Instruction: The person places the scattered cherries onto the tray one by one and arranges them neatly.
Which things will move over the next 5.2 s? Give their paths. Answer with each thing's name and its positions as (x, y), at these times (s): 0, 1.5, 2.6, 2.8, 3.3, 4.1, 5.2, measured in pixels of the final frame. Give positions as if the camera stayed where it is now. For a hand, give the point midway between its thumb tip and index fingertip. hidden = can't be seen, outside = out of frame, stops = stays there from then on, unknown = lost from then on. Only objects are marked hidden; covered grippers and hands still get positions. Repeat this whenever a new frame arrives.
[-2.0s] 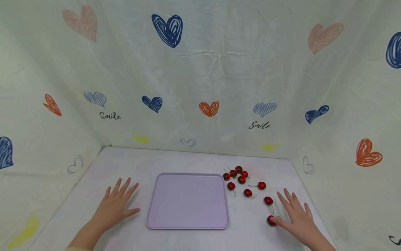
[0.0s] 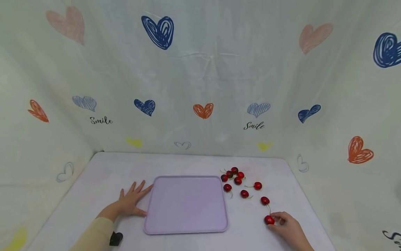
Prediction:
red cherry: (269, 220) (213, 202) (176, 192) (171, 191) (163, 187) (160, 187) (160, 186)
right hand: (269, 224) (211, 205) (173, 197) (168, 195) (160, 190) stops

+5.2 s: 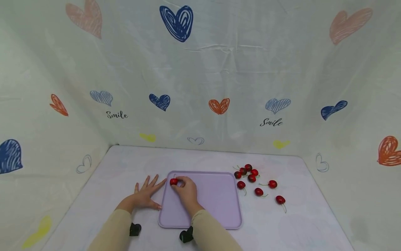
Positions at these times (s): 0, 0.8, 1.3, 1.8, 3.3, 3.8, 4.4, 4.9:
right hand: (170, 184) (170, 184) (174, 184) (183, 186) (245, 201) (262, 208) (276, 213) (283, 212)

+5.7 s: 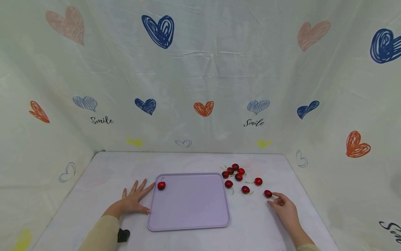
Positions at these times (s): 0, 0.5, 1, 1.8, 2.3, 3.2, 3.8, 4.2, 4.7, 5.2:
red cherry: (268, 194) (265, 193) (260, 193) (238, 190) (219, 188) (189, 185) (177, 186) (173, 185) stops
right hand: (271, 201) (267, 197) (262, 196) (235, 191) (219, 190) (187, 189) (175, 190) (170, 189) stops

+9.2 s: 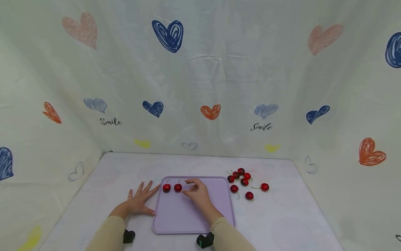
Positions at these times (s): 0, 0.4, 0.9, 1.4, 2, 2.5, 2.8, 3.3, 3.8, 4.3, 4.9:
red cherry: (249, 196) (249, 196) (249, 196) (249, 196) (249, 196) (249, 196) (249, 194) (248, 192) (246, 190) (245, 191) (239, 189)
right hand: (182, 189) (195, 192) (216, 196) (232, 199) (246, 207) (251, 206) (252, 202) (249, 197) (245, 193) (243, 193) (235, 190)

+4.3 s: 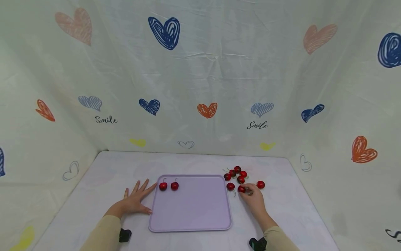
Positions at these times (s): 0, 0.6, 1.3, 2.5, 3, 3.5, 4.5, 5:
red cherry: (241, 189) (235, 187) (216, 183) (192, 182) (188, 182) (187, 184) stops
right hand: (239, 191) (232, 188) (212, 185) (189, 185) (185, 186) (184, 187) stops

